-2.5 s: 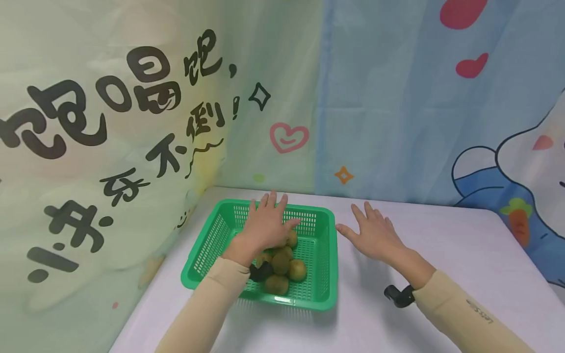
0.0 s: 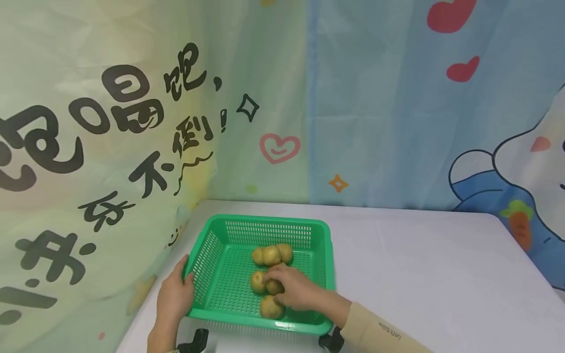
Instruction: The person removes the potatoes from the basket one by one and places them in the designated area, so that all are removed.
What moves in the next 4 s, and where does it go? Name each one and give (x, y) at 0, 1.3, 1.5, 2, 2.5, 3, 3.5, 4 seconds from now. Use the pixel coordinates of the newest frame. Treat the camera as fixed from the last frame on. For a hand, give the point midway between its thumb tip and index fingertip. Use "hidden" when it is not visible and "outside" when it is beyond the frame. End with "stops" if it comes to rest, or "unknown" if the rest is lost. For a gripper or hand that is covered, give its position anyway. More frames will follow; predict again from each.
brown potato: (275, 285) (275, 284) (274, 281) (275, 278) (287, 270) (325, 251) (345, 253) (355, 264)
right hand: (276, 288) (276, 284) (277, 280) (276, 275) (289, 268) (325, 248) (345, 249) (355, 259)

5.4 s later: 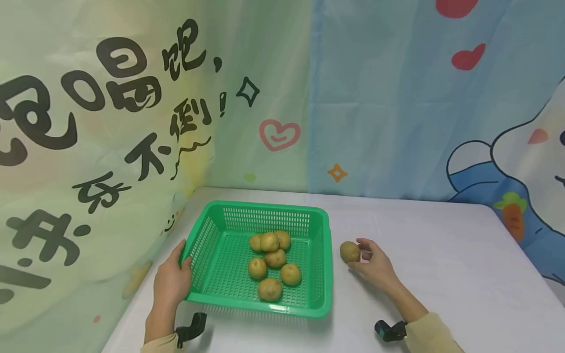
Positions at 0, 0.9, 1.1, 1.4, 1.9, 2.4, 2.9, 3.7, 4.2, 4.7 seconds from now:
small yellow potato: (269, 242) (269, 242) (269, 242) (269, 242) (269, 242) (270, 242) (269, 242) (278, 235) (310, 238) (352, 245)
right hand: (358, 249) (323, 242) (310, 243) (293, 240) (280, 231) (275, 231) (273, 240) (280, 235) (309, 235) (353, 240)

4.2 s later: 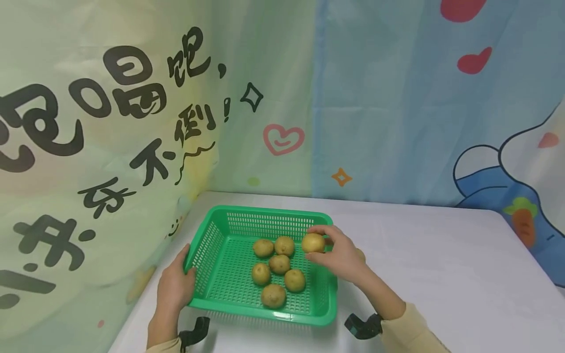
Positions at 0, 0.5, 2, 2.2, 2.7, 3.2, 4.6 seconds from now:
small yellow potato: (313, 243) (357, 251) (384, 264) stops
right hand: (313, 240) (358, 245) (385, 256) (386, 258) (396, 262) (377, 253) (293, 259)

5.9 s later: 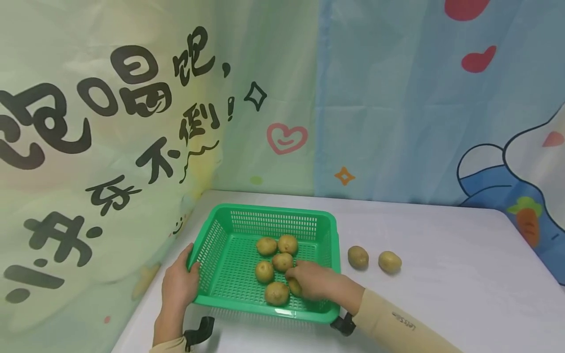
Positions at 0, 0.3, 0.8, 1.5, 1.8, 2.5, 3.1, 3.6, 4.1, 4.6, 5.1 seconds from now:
round yellow potato: (297, 284) (295, 282) (295, 269) (333, 262) (353, 262) (386, 285) (409, 280) (420, 272) stops
right hand: (299, 283) (299, 282) (296, 268) (332, 258) (351, 258) (385, 276) (409, 272) (421, 264) (422, 262) (426, 264) (434, 261)

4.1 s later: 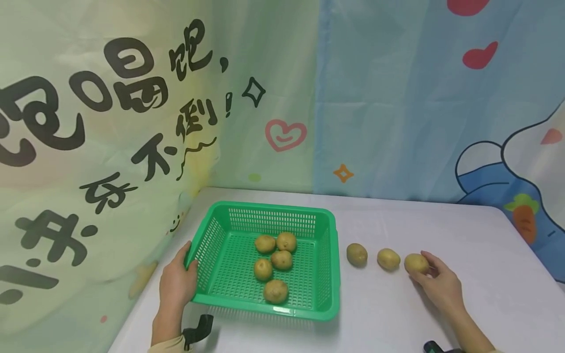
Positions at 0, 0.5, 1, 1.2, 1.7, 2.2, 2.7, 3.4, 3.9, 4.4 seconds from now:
right hand: (420, 259) (424, 261) (433, 258) (435, 250) (367, 239) (320, 238) (301, 231) (293, 224) (286, 245) (287, 257)

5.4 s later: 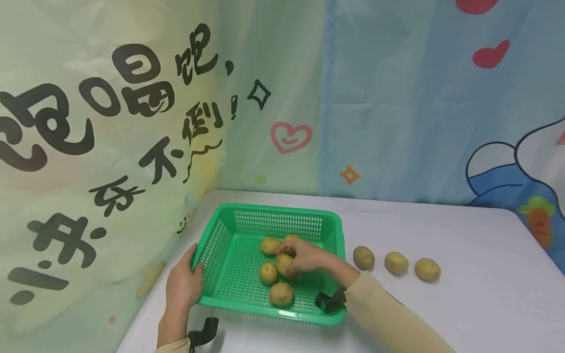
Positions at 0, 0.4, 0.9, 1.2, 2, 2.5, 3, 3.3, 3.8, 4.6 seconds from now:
oval yellow-brown potato: (285, 265) (281, 259) (293, 250) (308, 250) (365, 278) (371, 290) (367, 293) stops
right hand: (290, 262) (285, 257) (295, 251) (309, 248) (367, 272) (372, 284) (367, 287) (367, 284) (372, 285) (353, 266)

